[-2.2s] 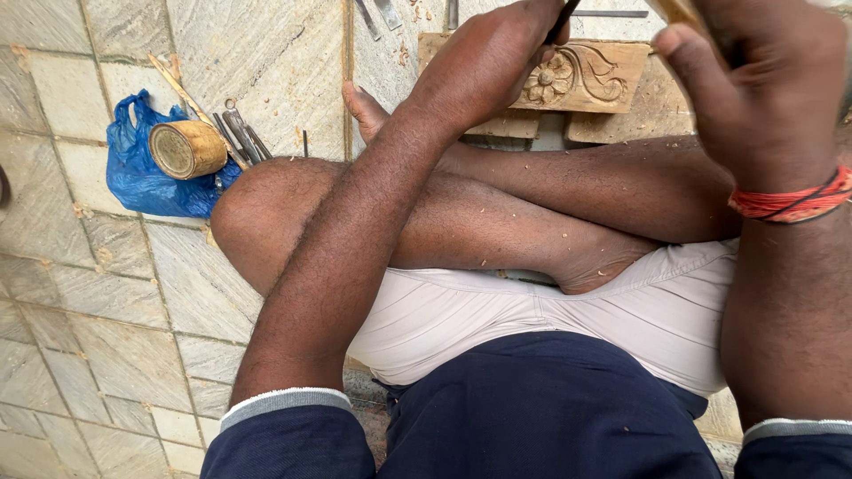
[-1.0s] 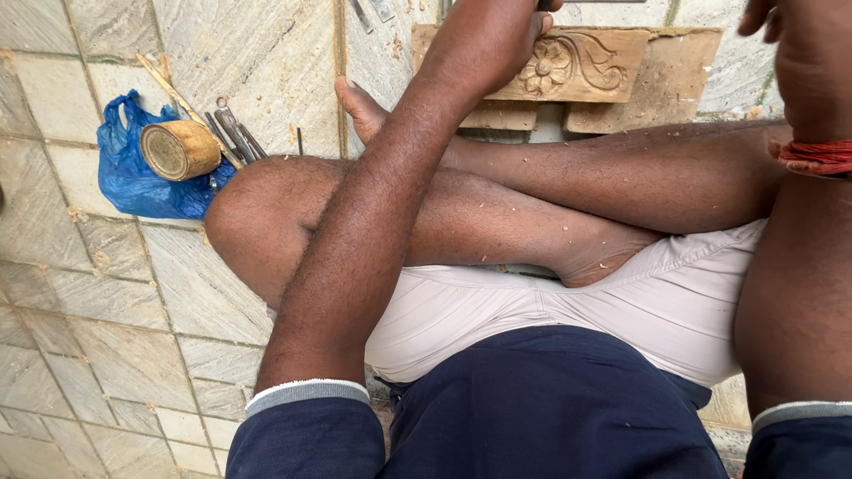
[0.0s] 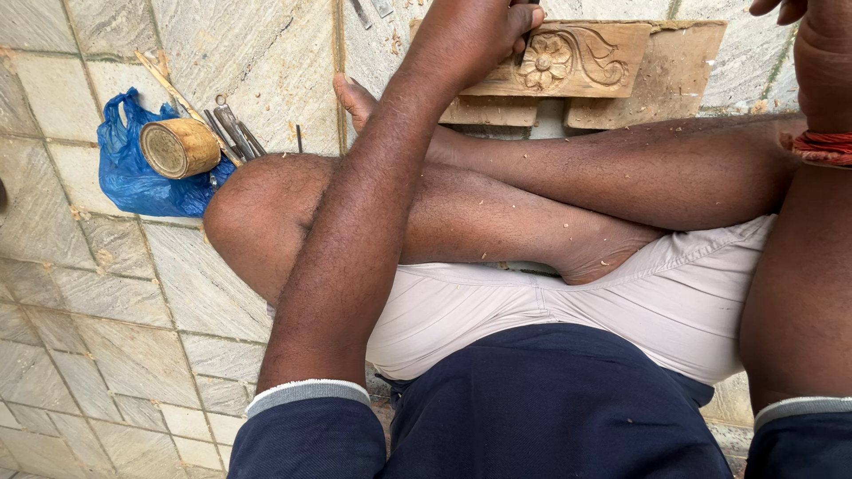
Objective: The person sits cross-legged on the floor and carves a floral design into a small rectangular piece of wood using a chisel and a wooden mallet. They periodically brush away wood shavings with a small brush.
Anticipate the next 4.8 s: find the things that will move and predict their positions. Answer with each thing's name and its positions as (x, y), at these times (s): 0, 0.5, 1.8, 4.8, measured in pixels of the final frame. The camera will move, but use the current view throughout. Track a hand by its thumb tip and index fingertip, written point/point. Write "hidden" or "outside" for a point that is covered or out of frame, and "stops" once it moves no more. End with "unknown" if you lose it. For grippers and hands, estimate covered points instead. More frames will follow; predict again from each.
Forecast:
flat dark steel chisel: hidden hidden (512, 47) (473, 42)
left hand: (538, 12)/(528, 21) (543, 18)/(541, 12) (513, 21)/(494, 21) (489, 46)/(463, 50)
right hand: outside (736, 0)/(718, 6) (724, 1)/(704, 7) unknown

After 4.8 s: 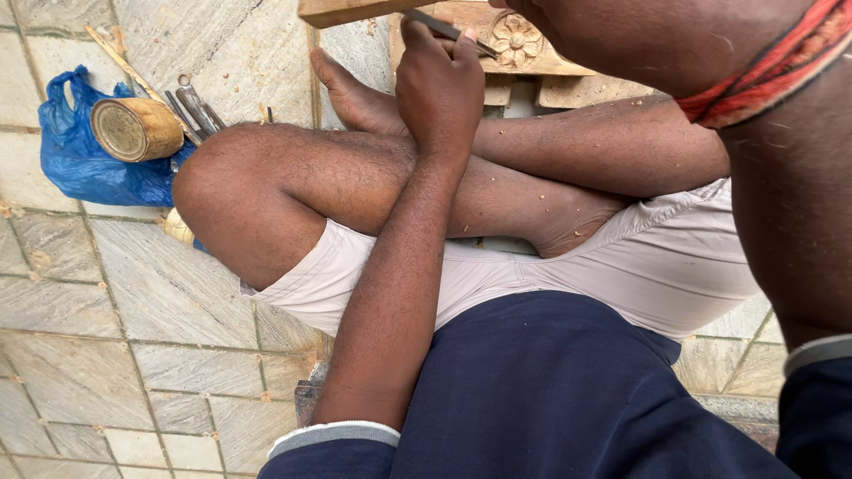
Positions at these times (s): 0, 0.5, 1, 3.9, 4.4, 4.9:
flat dark steel chisel: (447, 31) (448, 45) (464, 33) hidden (501, 34) (499, 31)
left hand: (464, 35)/(438, 38) (462, 45)/(442, 58) (501, 41)/(478, 30) (515, 23)/(520, 12) (489, 8)/(484, 10) (479, 4)/(473, 14)

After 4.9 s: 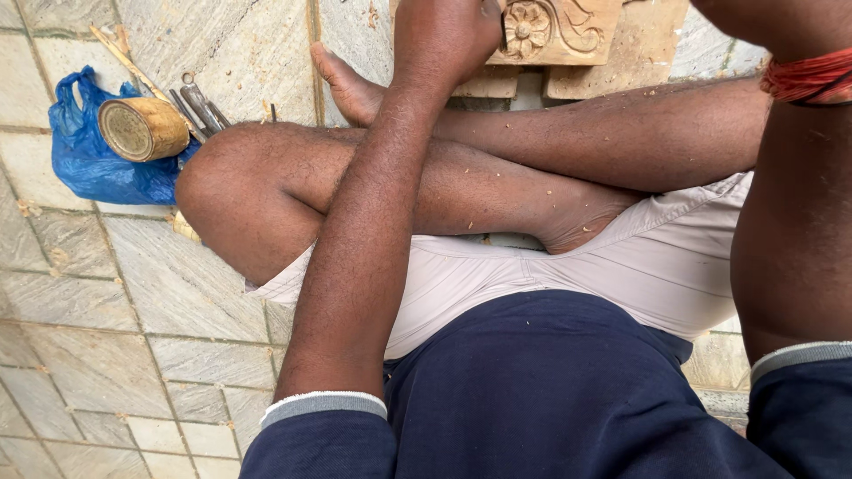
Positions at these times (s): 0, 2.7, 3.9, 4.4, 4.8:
flat dark steel chisel: (503, 27) (434, 34) (488, 34) (475, 27) (467, 29)
left hand: outside/(477, 10) (462, 24)/(450, 20) (527, 36)/(513, 25) (494, 33)/(477, 13) (490, 35)/(475, 22)

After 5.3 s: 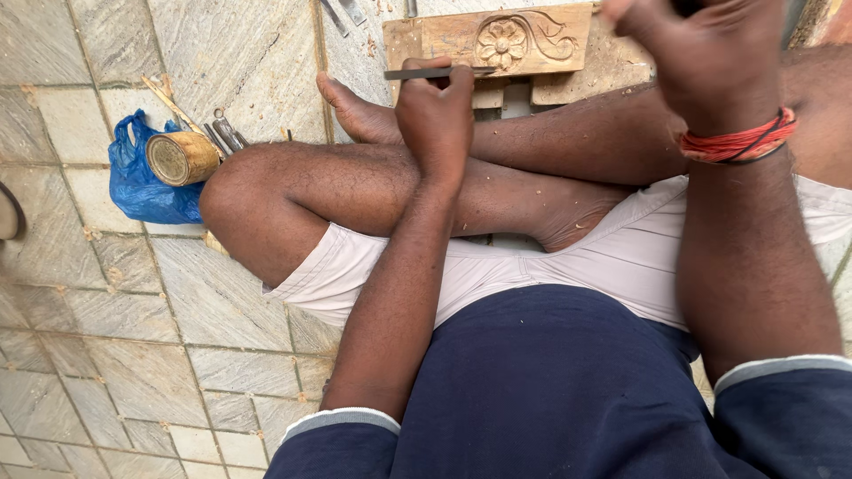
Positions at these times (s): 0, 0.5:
left hand: (459, 68)/(448, 67) (463, 69)/(458, 92)
right hand: (636, 19)/(633, 11) (464, 74)/(454, 35)

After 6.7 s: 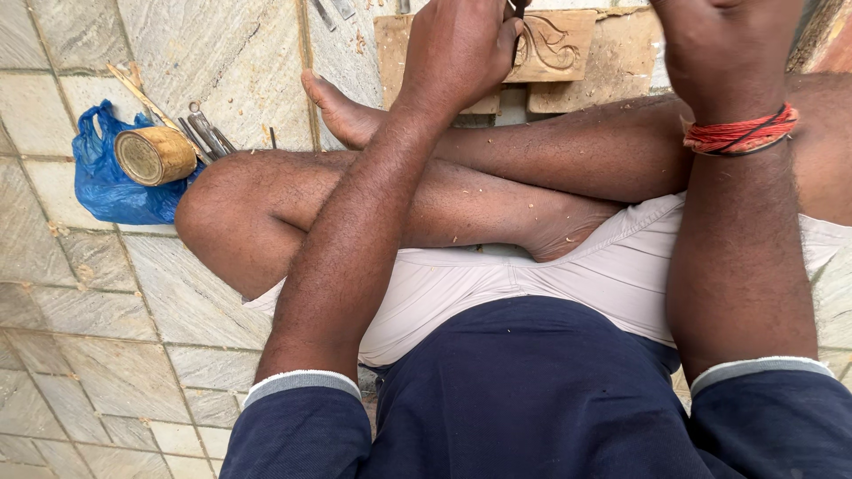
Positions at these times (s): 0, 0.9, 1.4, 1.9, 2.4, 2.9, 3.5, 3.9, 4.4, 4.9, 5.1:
flat dark steel chisel: (516, 11) (525, 33) (540, 37) (509, 73) (296, 21) outside outside stops
left hand: (515, 24)/(500, 14) (512, 24)/(503, 16) (504, 26)/(518, 6) (512, 25)/(526, 9) (350, 28)/(351, 11) (308, 19)/(307, 17) outside outside (420, 17)/outside outside outside
right hand: outside/(673, 14) outside/(739, 2) (690, 4)/(694, 20) outside/(699, 15) outside outside outside outside outside outside outside

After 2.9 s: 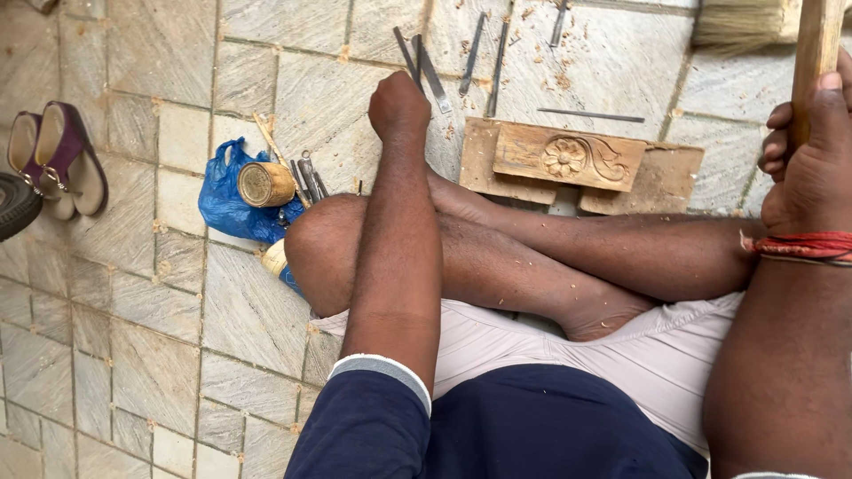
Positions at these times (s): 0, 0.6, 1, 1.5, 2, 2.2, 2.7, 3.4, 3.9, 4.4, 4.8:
wooden mallet stick: (815, 60) (801, 47) (805, 47) (784, 51) (791, 32) (780, 35) (770, 27) (774, 66) (728, 90) (717, 101) (706, 105)
flat dark steel chisel: (418, 60) (443, 65) stops
thin steel chisel: (499, 67) (499, 67) (505, 50) (528, 61) (436, 47) (464, 73) stops
narrow dark steel gouge: (559, 24) (559, 24) (559, 24) (559, 24) (559, 24) (559, 24) outside (579, 114) (568, 131) stops
left hand: (410, 97)/(409, 95) (485, 82)/(473, 87) (496, 85)/(486, 88) (508, 109)/(507, 74) (430, 84)/(421, 70) (455, 74)/(445, 66) (571, 24)/(554, 23) (566, 151)/(565, 127) (564, 157)/(558, 135) stops
right hand: (825, 88)/(821, 56) (809, 80)/(809, 52) (812, 77)/(812, 48) (793, 72)/(791, 40) (794, 76)/(796, 48) (785, 76)/(785, 48) (778, 79)/(782, 52) (784, 78)/(783, 50) (742, 125)/(741, 92) (726, 136)/(730, 93) (700, 140)/(713, 96)

